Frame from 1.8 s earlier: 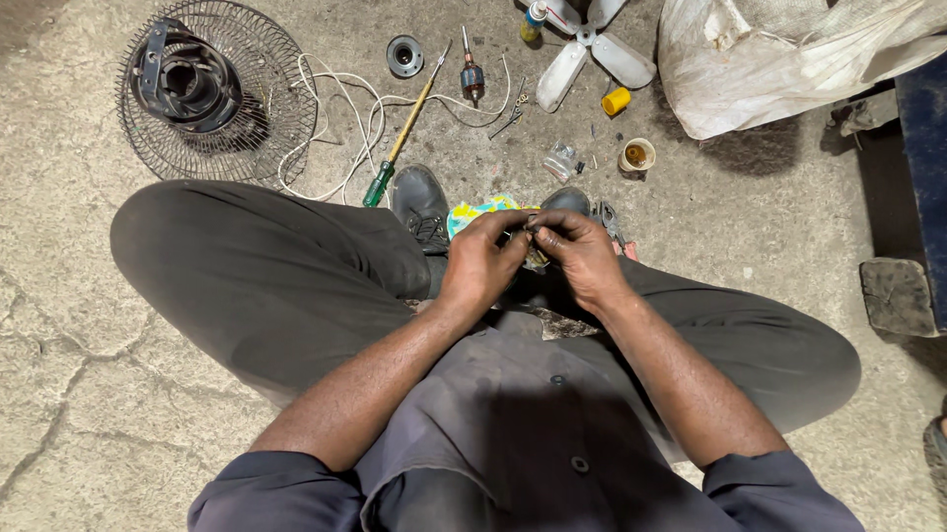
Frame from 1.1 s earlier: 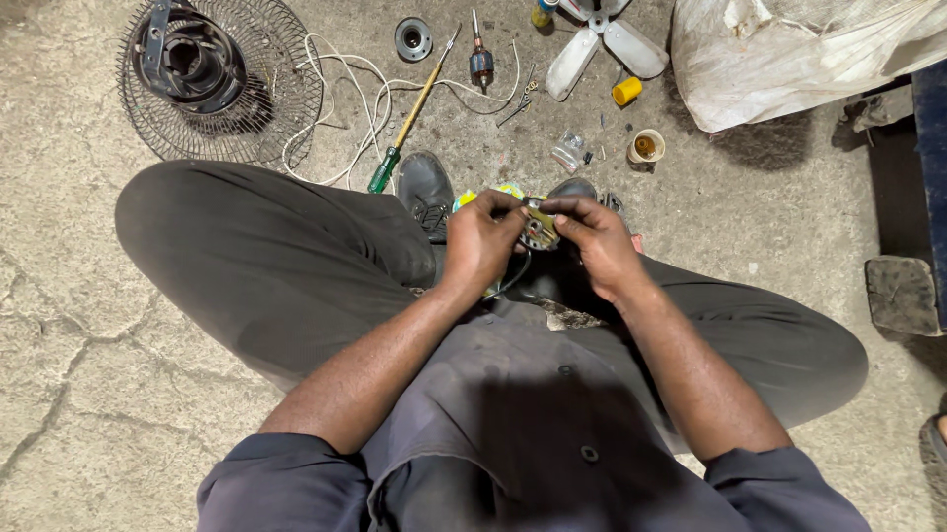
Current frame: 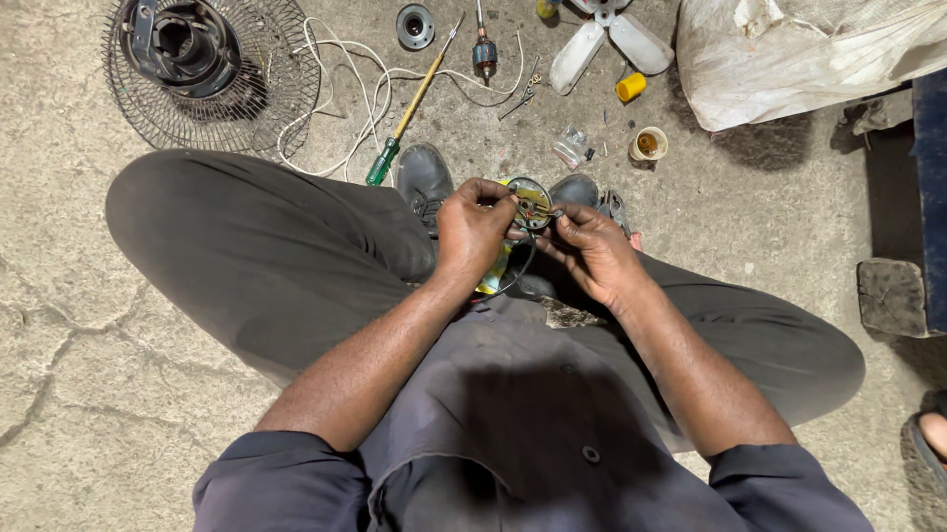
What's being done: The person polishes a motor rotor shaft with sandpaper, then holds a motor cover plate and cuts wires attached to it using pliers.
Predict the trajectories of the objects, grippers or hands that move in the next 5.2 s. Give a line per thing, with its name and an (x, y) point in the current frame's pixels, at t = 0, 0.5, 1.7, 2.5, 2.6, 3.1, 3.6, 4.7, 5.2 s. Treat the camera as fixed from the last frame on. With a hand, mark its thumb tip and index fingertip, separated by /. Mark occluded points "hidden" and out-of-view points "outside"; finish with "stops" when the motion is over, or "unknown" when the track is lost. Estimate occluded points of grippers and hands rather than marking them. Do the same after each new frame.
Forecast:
round metal motor cover plate with wires: (528, 205) (533, 216) (532, 235) (533, 228) (523, 226) (528, 218) (531, 218) (534, 244) (539, 249)
red-handled pliers: (620, 219) (620, 219) (620, 219) (620, 219) (620, 222) (618, 231) (632, 208) (588, 272) (585, 280)
left hand: (512, 196)/(510, 197) (528, 221)/(535, 200) (541, 226)/(539, 219) (538, 209)/(537, 214) (531, 207)/(532, 210) (530, 203)/(531, 203) (529, 203)/(534, 201) (540, 236)/(546, 227) (544, 242)/(541, 235)
right hand: (561, 218)/(552, 210) (563, 216)/(555, 210) (550, 223)/(550, 212) (569, 205)/(569, 192) (608, 197)/(609, 186) (610, 256)/(647, 244) (637, 237)/(664, 220) (614, 324)/(595, 273) (602, 321)/(594, 276)

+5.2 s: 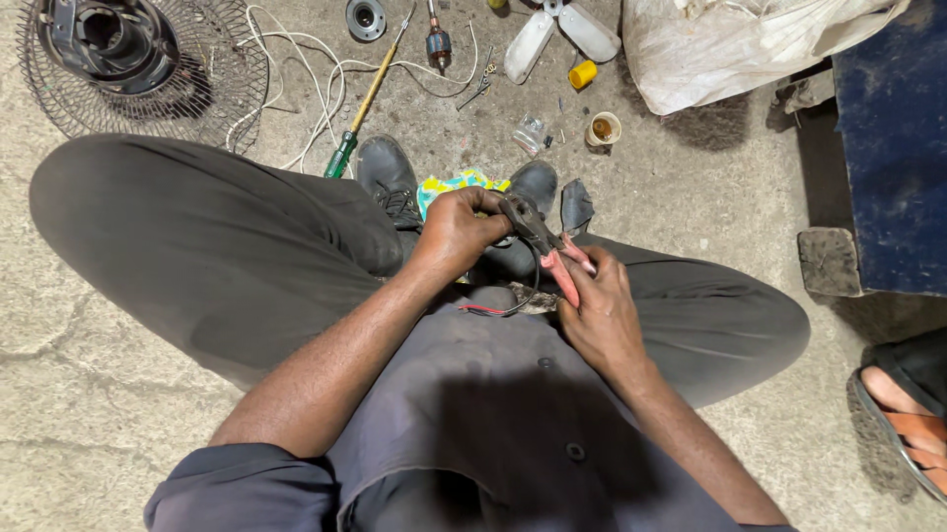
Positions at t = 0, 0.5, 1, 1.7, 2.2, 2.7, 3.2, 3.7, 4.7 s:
round metal motor cover plate with wires: (503, 231) (501, 228) (491, 227) (478, 199) (468, 176) (462, 174) (468, 175) (470, 175) (473, 167)
red-handled pliers: (550, 251) (548, 245) (540, 245) (513, 214) (500, 186) (499, 184) (500, 185) (503, 183) (497, 167)
left hand: (507, 223)/(504, 217) (508, 215)/(504, 209) (493, 211)/(500, 207) (475, 183)/(472, 176) (466, 166)/(462, 163) (464, 163)/(463, 161) (465, 163)/(462, 161) stops
right hand: (569, 297)/(558, 253) (565, 296)/(560, 281) (561, 298)/(549, 281) (536, 264)/(534, 234) (523, 233)/(514, 200) (522, 223)/(531, 201) (524, 227)/(519, 216) (519, 221)/(526, 202) (513, 199)/(531, 200)

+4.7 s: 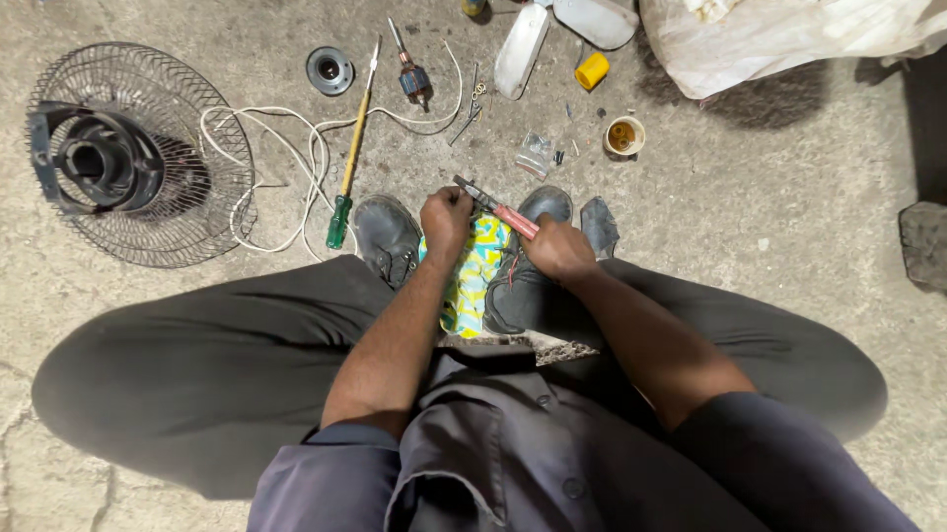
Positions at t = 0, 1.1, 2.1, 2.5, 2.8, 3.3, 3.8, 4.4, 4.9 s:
round metal motor cover plate with wires: (475, 204) (483, 207) (483, 207) (458, 216) (445, 227) (467, 247) (511, 275) (505, 267) (514, 283)
red-handled pliers: (499, 210) (504, 214) (512, 232) (553, 224) (541, 219) (582, 203) (548, 228) (581, 204) (540, 211)
left hand: (467, 196)/(463, 194) (476, 198)/(471, 205) (481, 201)/(476, 194) (464, 201)/(467, 198) (455, 231)/(448, 206) (450, 279)/(462, 213) (482, 285)/(501, 234) (484, 269)/(480, 238) (497, 277)/(501, 254)
right hand: (523, 240)/(545, 232) (525, 246)/(552, 231) (542, 287)/(535, 258) (562, 279)/(546, 258) (554, 270)/(551, 246) (582, 276)/(571, 232) (535, 284)/(531, 279) (526, 275)/(535, 242) (518, 268)/(523, 240)

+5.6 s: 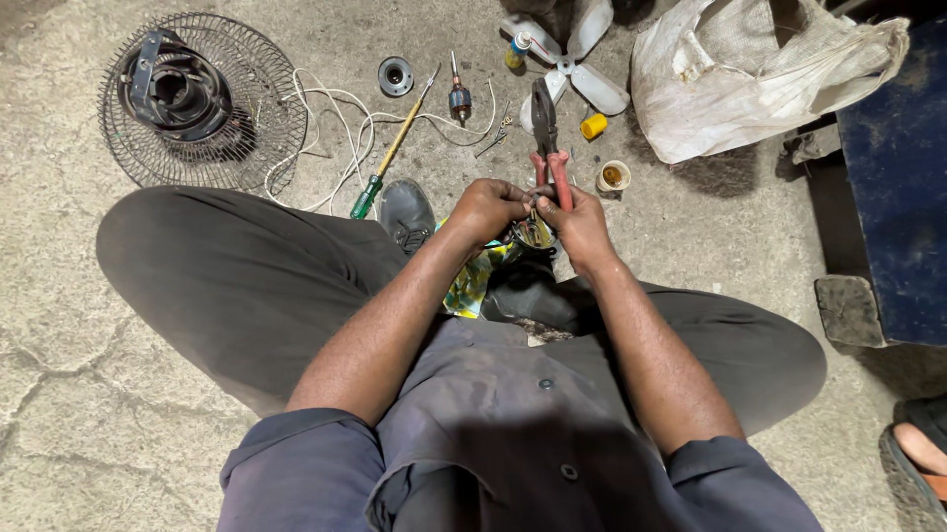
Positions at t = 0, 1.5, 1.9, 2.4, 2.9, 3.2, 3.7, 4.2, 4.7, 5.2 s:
round metal motor cover plate with wires: (536, 225) (520, 210) (521, 214) (519, 211) (508, 217) (499, 228) (491, 232) stops
red-handled pliers: (549, 155) (550, 214) (547, 220) (543, 215) (529, 209) (517, 220) (510, 227) stops
left hand: (530, 208)/(530, 206) (513, 199)/(513, 198) (514, 200)/(512, 199) (512, 196)/(509, 193) (502, 191)/(500, 196) (492, 208)/(488, 211) (482, 216)/(477, 219) (482, 217)/(478, 219) (480, 218)/(477, 220) (474, 220)/(477, 215)
right hand: (538, 204)/(534, 195) (581, 256)/(568, 224) (577, 263)/(571, 243) (571, 255)/(569, 238) (536, 234)/(547, 226) (530, 244)/(542, 239) (527, 250)/(539, 234) (536, 246)/(543, 236) (536, 251)/(543, 242) (532, 261)/(531, 256)

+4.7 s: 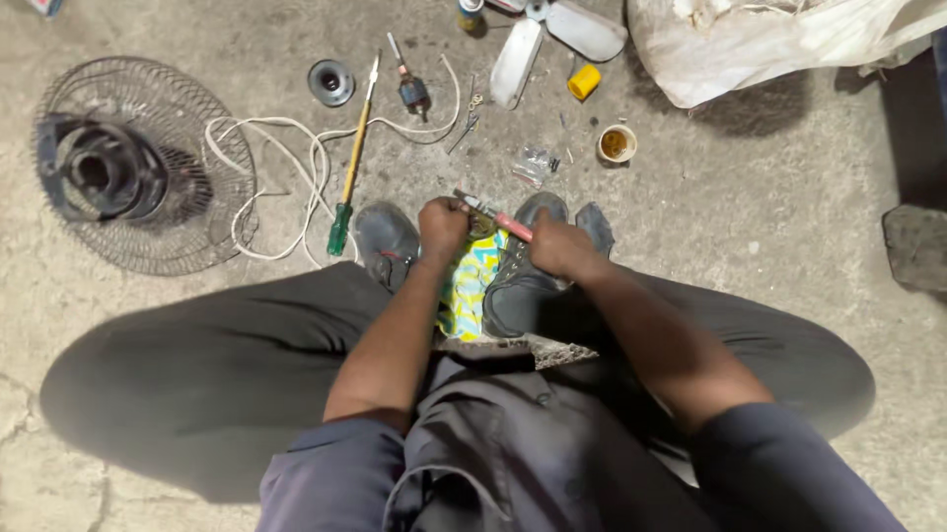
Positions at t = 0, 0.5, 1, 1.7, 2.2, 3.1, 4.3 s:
round metal motor cover plate with wires: (478, 222) (475, 219) (473, 216) (472, 212) (472, 197) (477, 208) (478, 217)
left hand: (465, 210)/(463, 211) (459, 212)/(462, 204) (456, 210)/(461, 202) (463, 207)/(457, 202) (458, 196)/(456, 192) (463, 200)/(461, 200) (462, 211)/(464, 211)
right hand: (533, 250)/(541, 231) (531, 260)/(530, 249) (520, 264)/(526, 253) (522, 262)/(519, 261) (522, 254)/(524, 246) (516, 250)/(534, 239) (529, 247)/(533, 234)

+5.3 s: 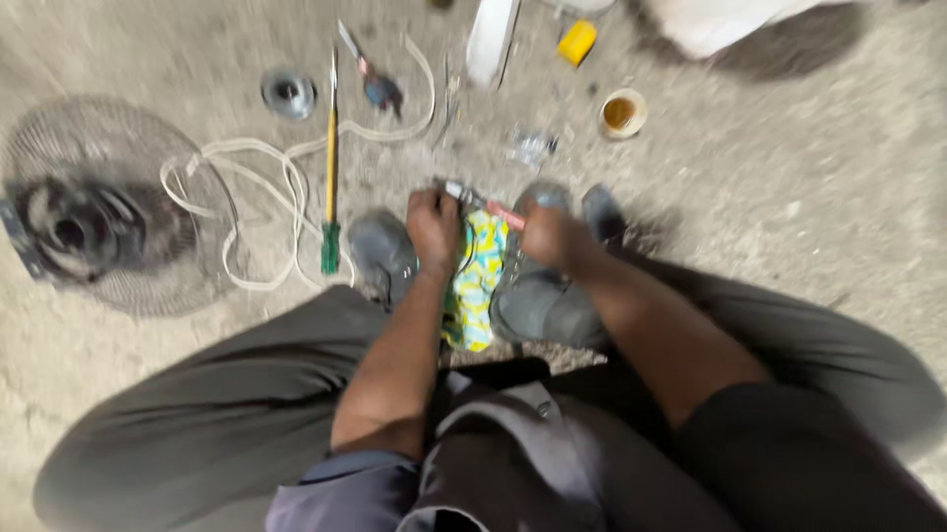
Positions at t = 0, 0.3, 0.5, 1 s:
round metal motor cover plate with wires: (463, 199) (452, 209) (406, 209) (340, 188)
red-handled pliers: (488, 205) (490, 204) (492, 208) (509, 193)
left hand: (447, 200)/(444, 205) (437, 204)/(432, 205) (388, 202)/(383, 205) (320, 188)/(324, 189)
right hand: (524, 238)/(525, 218) (512, 233)/(525, 215) (519, 239)/(530, 212) (557, 247)/(526, 213)

